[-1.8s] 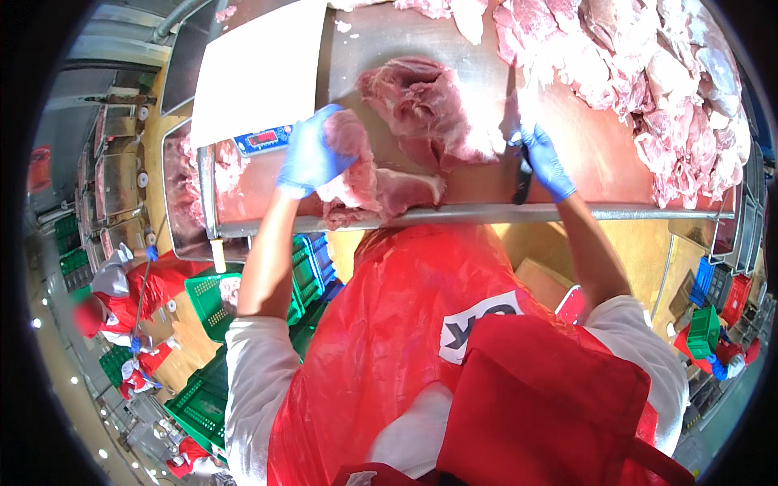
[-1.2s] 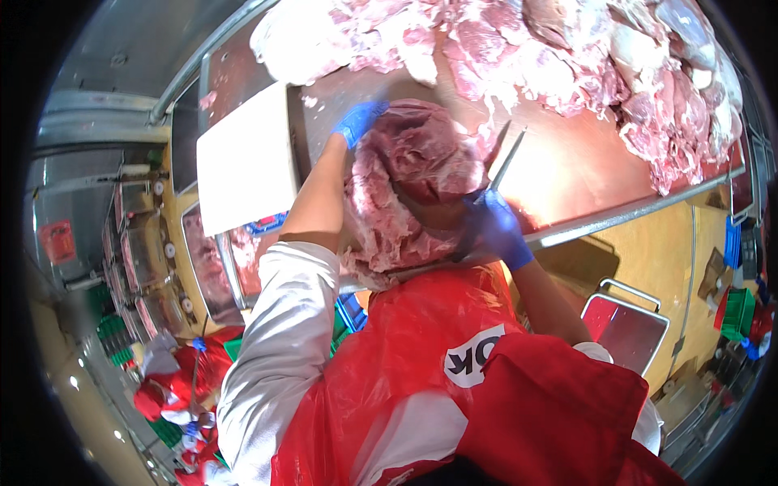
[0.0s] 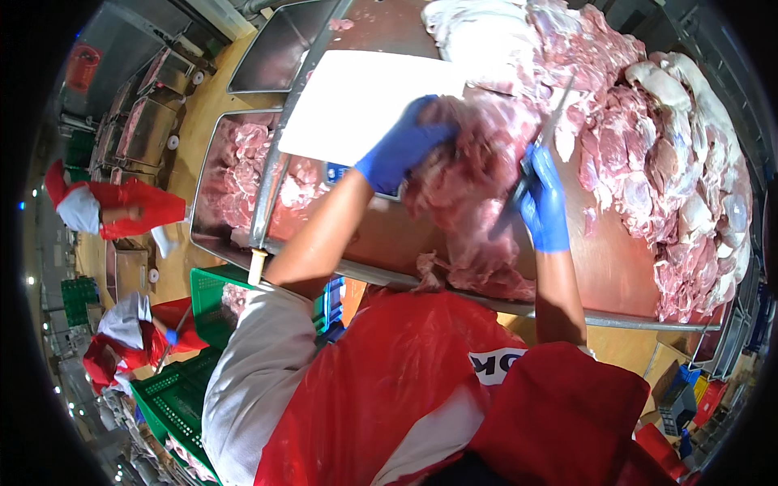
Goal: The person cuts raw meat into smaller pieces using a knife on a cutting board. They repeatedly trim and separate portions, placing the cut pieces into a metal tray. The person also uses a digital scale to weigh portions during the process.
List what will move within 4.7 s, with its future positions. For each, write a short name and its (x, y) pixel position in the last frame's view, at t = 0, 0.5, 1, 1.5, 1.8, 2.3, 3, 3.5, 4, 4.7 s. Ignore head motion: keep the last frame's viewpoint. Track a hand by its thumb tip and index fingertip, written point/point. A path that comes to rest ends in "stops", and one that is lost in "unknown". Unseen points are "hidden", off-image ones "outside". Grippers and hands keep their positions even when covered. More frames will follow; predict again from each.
black-handled knife: (536, 152) (409, 134) (378, 119) (326, 128) (384, 168) (369, 172) (477, 117) (422, 101) (431, 154) (346, 112)
large lean meat chunk: (472, 152) (351, 108) (344, 105) (352, 108) (352, 108) (352, 108) (352, 108) (371, 105) (370, 110) (364, 98)
left hand: (452, 126)/(447, 101) (317, 84)/(326, 79) (313, 134)/(301, 116) (321, 136)/(311, 127) (305, 158)/(301, 152) (295, 160)/(289, 152) (284, 91)/(290, 82) (357, 86)/(360, 75) (400, 48)/(412, 45) (354, 153)/(328, 127)
right hand: (537, 152)/(531, 143) (405, 130)/(401, 140) (377, 135)/(387, 132) (343, 141)/(350, 133) (403, 190)/(409, 179) (388, 189)/(388, 178) (468, 117)/(468, 121) (408, 84)/(409, 90) (417, 165)/(415, 163) (363, 128)/(370, 122)

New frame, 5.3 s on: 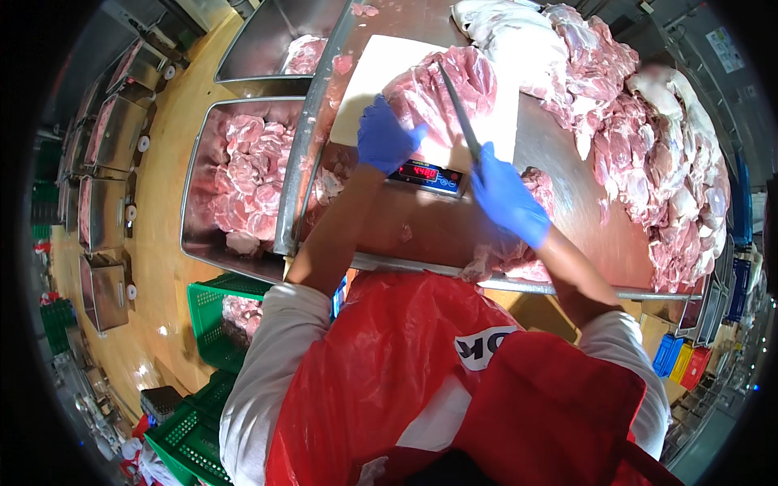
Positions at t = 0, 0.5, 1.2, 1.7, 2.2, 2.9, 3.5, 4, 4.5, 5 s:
black-handled knife: (468, 134) (429, 132) (408, 101) (430, 178) (393, 145) (564, 192) (479, 59) (485, 98) (392, 105) (504, 157)
pink meat strip: hidden (399, 118) (377, 123) (373, 117) (348, 69) hidden hidden hidden hidden hidden
left hand: (407, 124)/(377, 101) (406, 125)/(383, 108) (374, 136)/(367, 111) (353, 126)/(364, 104) (324, 66)/(336, 49) (361, 47)/(344, 28) (426, 130)/(396, 90) (402, 74)/(405, 65) (403, 132)/(394, 133) (398, 146)/(392, 139)
right hand: (473, 168)/(483, 159) (433, 160)/(435, 151) (402, 127)/(407, 113) (443, 206)/(452, 192) (397, 159)/(402, 163) (555, 194)/(550, 199) (472, 47)/(467, 54) (482, 100)/(482, 101) (415, 129)/(418, 121) (527, 187)/(529, 176)

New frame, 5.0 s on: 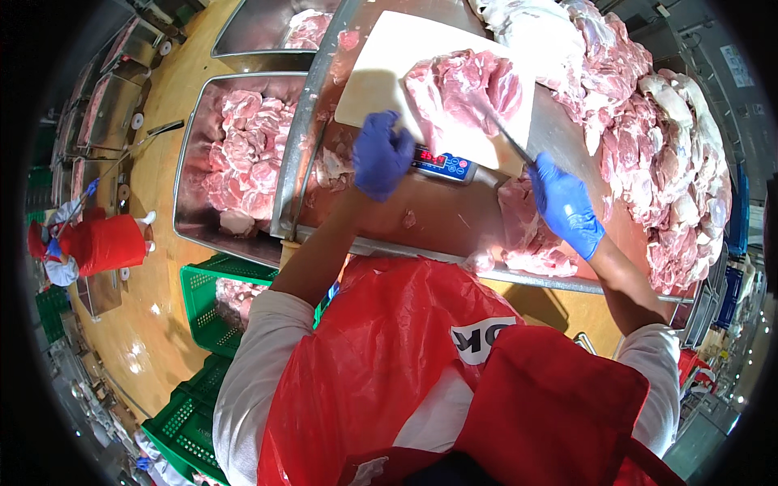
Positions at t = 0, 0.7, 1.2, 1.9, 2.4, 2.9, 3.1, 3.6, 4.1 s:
black-handled knife: (518, 148) (483, 159) (541, 139) (489, 50) (479, 60) (330, 100) (274, 105) (443, 154) (619, 279)
large lean meat chunk: (462, 97) (462, 97) (462, 97) (460, 85) (450, 93) (338, 140) (282, 137) (270, 142) hidden
left hand: (408, 129)/(403, 121) (424, 160)/(419, 147) outside (446, 89)/(417, 59) (424, 85)/(386, 75) (296, 161)/(279, 127) (230, 148)/(219, 126) (219, 222)/(215, 216) (459, 235)/(465, 195)
right hand: (540, 181)/(543, 170) (520, 175)/(513, 161) (534, 159)/(534, 165) (487, 50)/(483, 58) (483, 70)/(474, 65) (328, 108)/(321, 111) (255, 92)/(251, 95) (446, 166)/(432, 168) (620, 279)/(609, 274)

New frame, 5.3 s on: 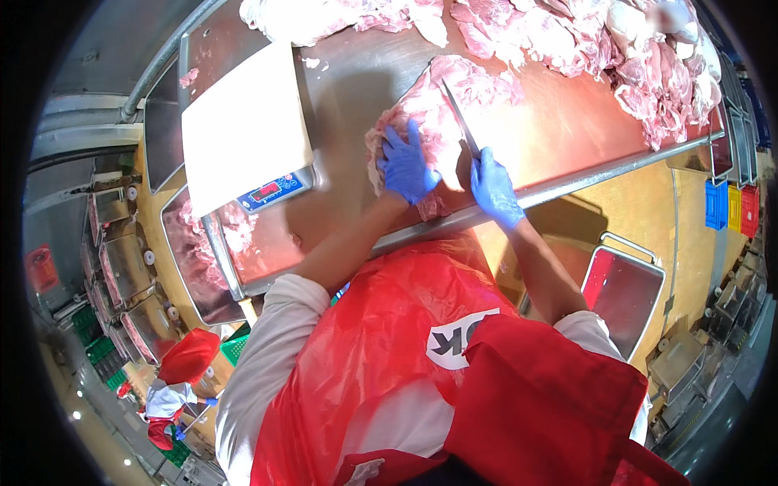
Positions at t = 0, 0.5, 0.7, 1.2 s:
black-handled knife: (469, 140) (467, 149) (449, 125) (461, 147)
ragged fatty meat slab: (435, 122) (430, 99) (431, 99) (426, 91)
left hand: (433, 164)/(405, 121) (409, 133)/(400, 107) stops
right hand: (473, 161)/(482, 160) (479, 177)/(482, 171) (457, 150)/(462, 144) (464, 164)/(468, 162)

